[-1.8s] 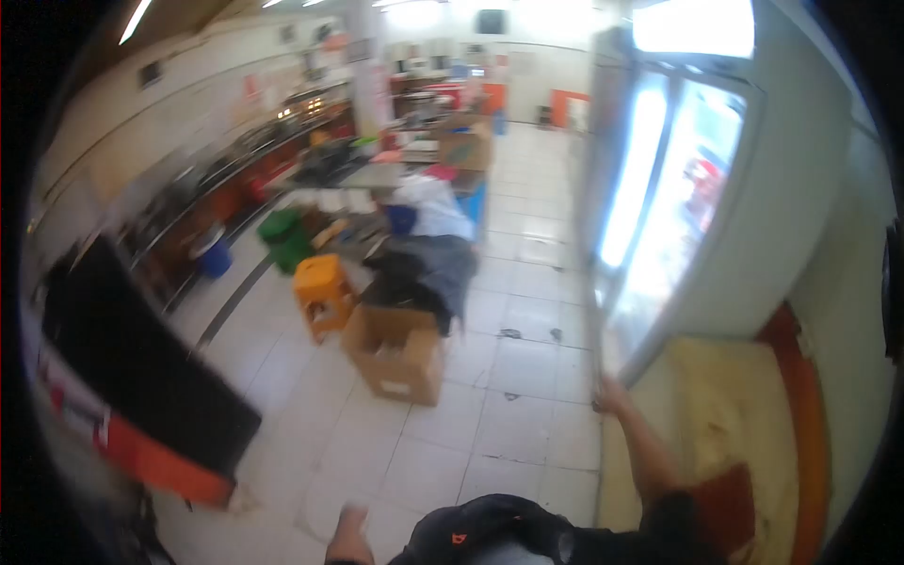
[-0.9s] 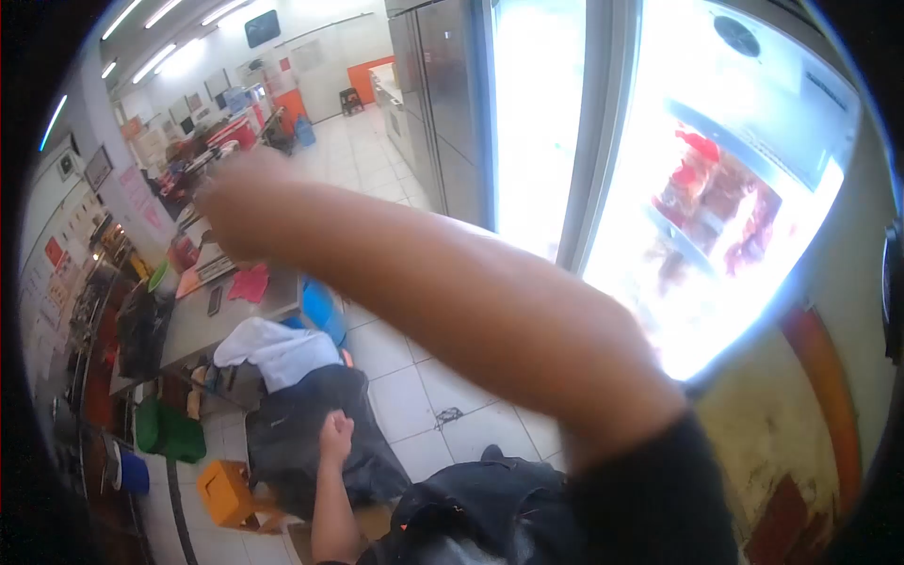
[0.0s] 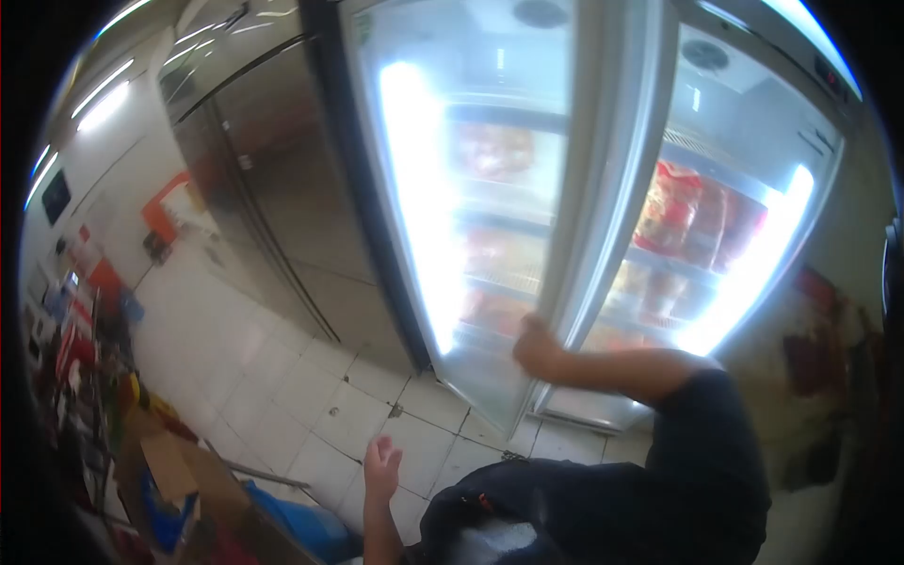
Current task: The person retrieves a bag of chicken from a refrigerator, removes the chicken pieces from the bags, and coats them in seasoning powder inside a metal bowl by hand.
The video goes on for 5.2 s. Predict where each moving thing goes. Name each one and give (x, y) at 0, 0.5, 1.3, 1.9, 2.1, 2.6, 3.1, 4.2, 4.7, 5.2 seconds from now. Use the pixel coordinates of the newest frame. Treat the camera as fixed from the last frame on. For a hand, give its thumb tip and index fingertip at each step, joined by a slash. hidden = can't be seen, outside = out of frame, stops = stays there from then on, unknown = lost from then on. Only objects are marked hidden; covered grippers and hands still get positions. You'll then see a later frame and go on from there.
glass refrigerator door: (477, 226) (285, 226) (264, 273) (318, 306) (356, 304) (457, 365) stops
clear plastic bag of chicken: (492, 148) (492, 148) (484, 168) (510, 294) (559, 337) (650, 350) (631, 505) hidden hidden hidden
left hand: (402, 450)/(388, 439) (256, 359)/(218, 362) (245, 362)/(242, 378) (362, 388)/(323, 390) (444, 385)/(404, 387) (613, 311)/(589, 303) outside unknown
right hand: (532, 361)/(538, 361) (460, 207)/(472, 191) (508, 124)/(515, 134) (557, 222)/(524, 222) (600, 243)/(561, 255) (679, 273)/(642, 294) (669, 482)/(628, 486) unknown

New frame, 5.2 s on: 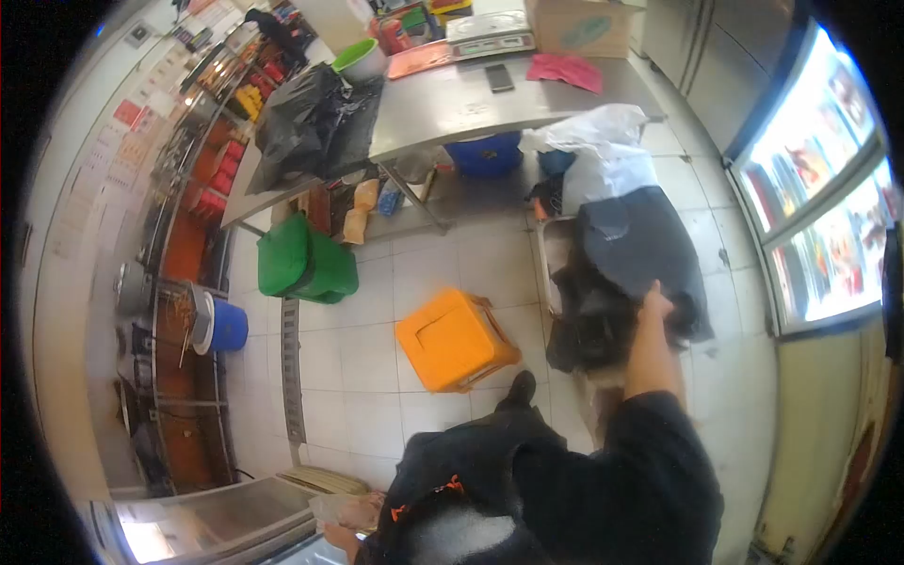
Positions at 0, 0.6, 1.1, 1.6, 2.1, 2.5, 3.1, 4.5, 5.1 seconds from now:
clear plastic bag of chicken: (350, 511) (341, 466) (319, 373) (280, 308) (291, 247) (295, 117) (422, 67) (442, 66) (435, 66)
black plastic bag: (629, 275) (663, 256) (483, 128) (401, 106) (580, 194) (600, 260) hidden hidden hidden
left hand: (323, 520)/(325, 518) (310, 464)/(319, 467) (309, 373)/(305, 376) (272, 299)/(282, 306) (264, 236)/(273, 245) (264, 98)/(274, 97) (426, 50)/(421, 56) (419, 49)/(428, 65) (418, 59)/(420, 72)
right hand: (657, 282)/(659, 301) (697, 329)/(707, 319) (486, 155)/(497, 152) (372, 123)/(381, 128) (587, 252)/(589, 269) (632, 301)/(624, 314) (451, 48)/(444, 47) (438, 73)/(441, 75) (433, 61)/(441, 63)

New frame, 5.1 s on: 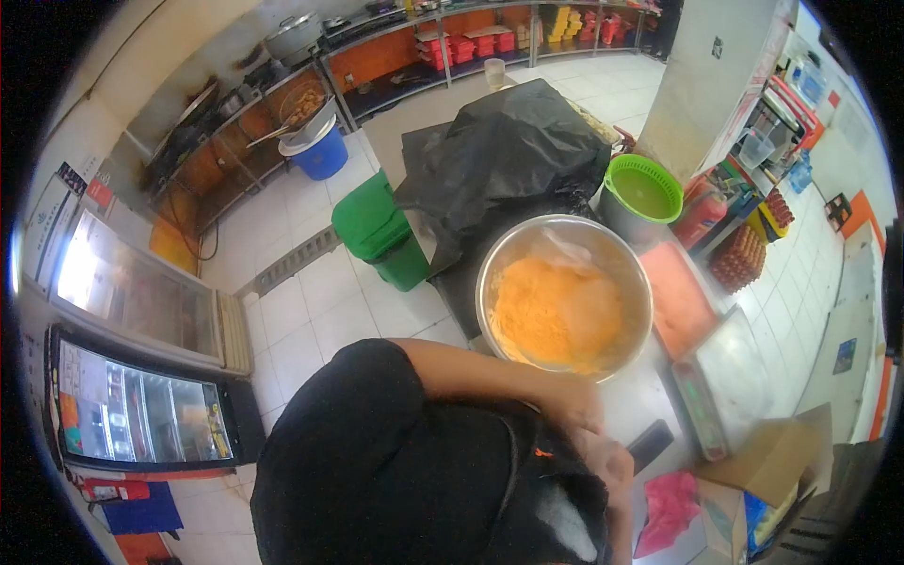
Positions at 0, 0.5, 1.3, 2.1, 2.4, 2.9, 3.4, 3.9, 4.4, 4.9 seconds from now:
clear plastic bag of chicken: (593, 449) (596, 453) (604, 437) (604, 415) stops
left hand: (593, 435)/(582, 426) (584, 444)/(580, 439) (579, 453)/(582, 450) (587, 390)/(582, 393) (556, 359)/(566, 365) (564, 245)/(558, 239) (537, 241)/(538, 250) (528, 280)/(524, 271) (542, 252)/(553, 261) (552, 218)/(566, 246)
right hand: (595, 457)/(594, 465) (593, 451)/(593, 455) (600, 471)/(604, 465) (588, 452)/(597, 442) (611, 479)/(631, 464) (626, 498)/(646, 488) (529, 318)/(551, 312) (559, 286)/(564, 288) (511, 278)/(513, 278) (493, 279)/(498, 277)

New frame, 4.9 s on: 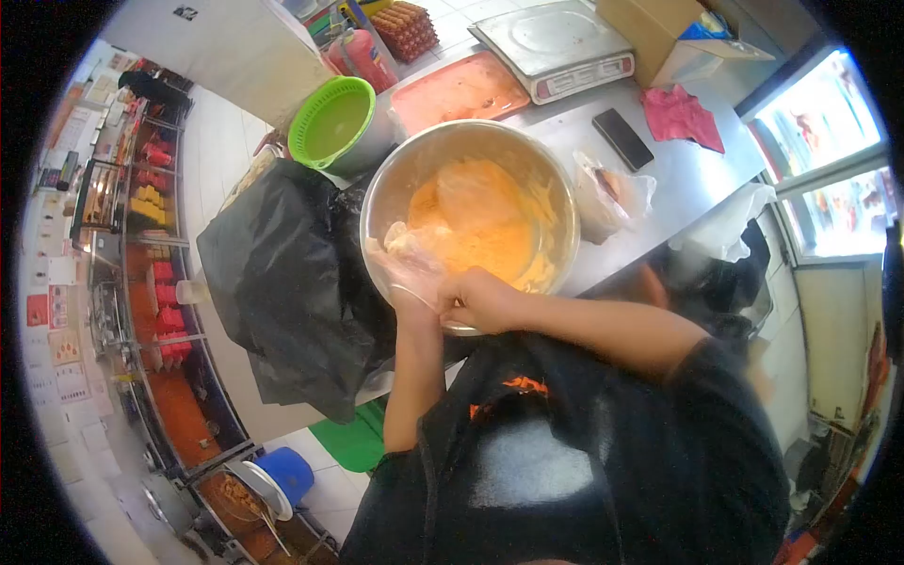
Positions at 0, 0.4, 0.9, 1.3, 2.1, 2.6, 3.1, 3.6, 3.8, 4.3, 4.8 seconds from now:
left hand: (368, 243)/(401, 224) (360, 223)/(397, 202) (367, 223)/(417, 190) (402, 202)/(376, 200) (404, 221)/(412, 214) (450, 241)/(451, 255) (438, 242)/(443, 250) (472, 252)/(468, 255) (483, 260)/(479, 263) (489, 266)/(483, 266) (474, 271)/(460, 265)
right hand: (447, 320)/(444, 314) (448, 303)/(448, 295) (447, 301)/(443, 294) (468, 275)/(467, 277) (482, 218)/(481, 210) (442, 217)/(465, 223) (468, 223)/(479, 226) (431, 211)/(420, 214) (446, 195)/(434, 196) (421, 175)/(410, 193) (468, 222)/(468, 211)

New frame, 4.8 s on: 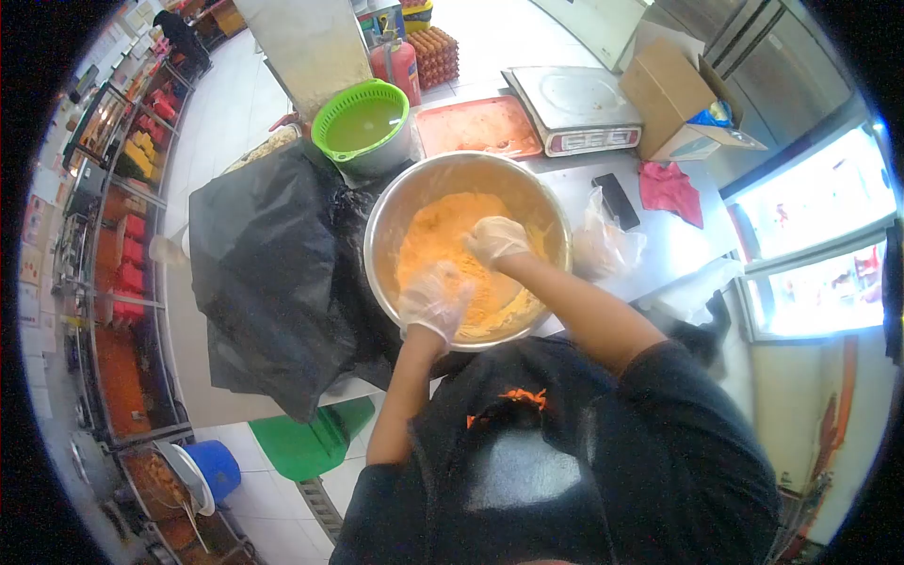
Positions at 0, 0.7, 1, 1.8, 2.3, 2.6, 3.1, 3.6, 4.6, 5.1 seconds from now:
clear plastic bag of chicken: (605, 243) (605, 243) (605, 243) (590, 243) (593, 250) (588, 253) (592, 253) stops
raw chicken piece: hidden hidden hidden hidden (607, 238) (618, 236) (674, 206) (700, 313) (639, 229) (630, 185)
left hand: (476, 289)/(462, 282) (434, 238)/(432, 218) (453, 217)/(445, 205) (592, 222)/(580, 235) (593, 225)/(579, 243) (587, 224)/(582, 236) (573, 225)/(563, 214) (597, 226)/(591, 204) (686, 284)/(609, 154) (658, 229)/(595, 134)
right hand: (472, 246)/(473, 236) (423, 250)/(429, 242) (517, 231)/(495, 234) (601, 238)/(605, 241) (606, 244)/(610, 242) (634, 243)/(632, 231) (685, 215)/(709, 202) (726, 298)/(753, 275) (692, 251)/(631, 214) (695, 196)/(618, 141)

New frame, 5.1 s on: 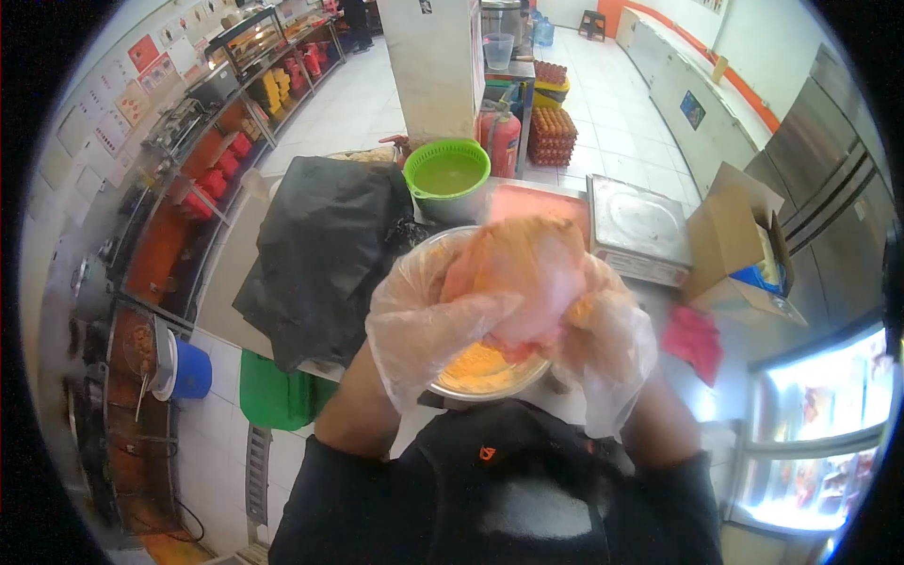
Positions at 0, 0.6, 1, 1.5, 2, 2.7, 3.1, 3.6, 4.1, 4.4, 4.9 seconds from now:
raw chicken piece: (516, 282) (493, 293) (485, 339) (503, 365) (498, 342) (521, 384) (548, 485) (490, 368) (493, 478) (468, 480) (487, 415)
left hand: (505, 315)/(507, 239) (508, 313)/(488, 270) (489, 399)/(478, 310) (525, 351)/(537, 314) (489, 373)/(483, 365) (415, 424)/(383, 410) (419, 412)/(399, 388) (419, 407)/(407, 379) (411, 420)/(408, 388) (400, 434)/(401, 399) (398, 419)/(408, 384)
right hand: (579, 311)/(539, 252) (537, 333)/(543, 292) (555, 346)/(543, 331) (567, 363)/(549, 346) (566, 379)/(549, 361) (554, 397)/(561, 377) (548, 394)/(559, 373) (541, 391)/(565, 365) (582, 432)/(576, 374) (548, 454)/(564, 394) (544, 436)/(565, 387)

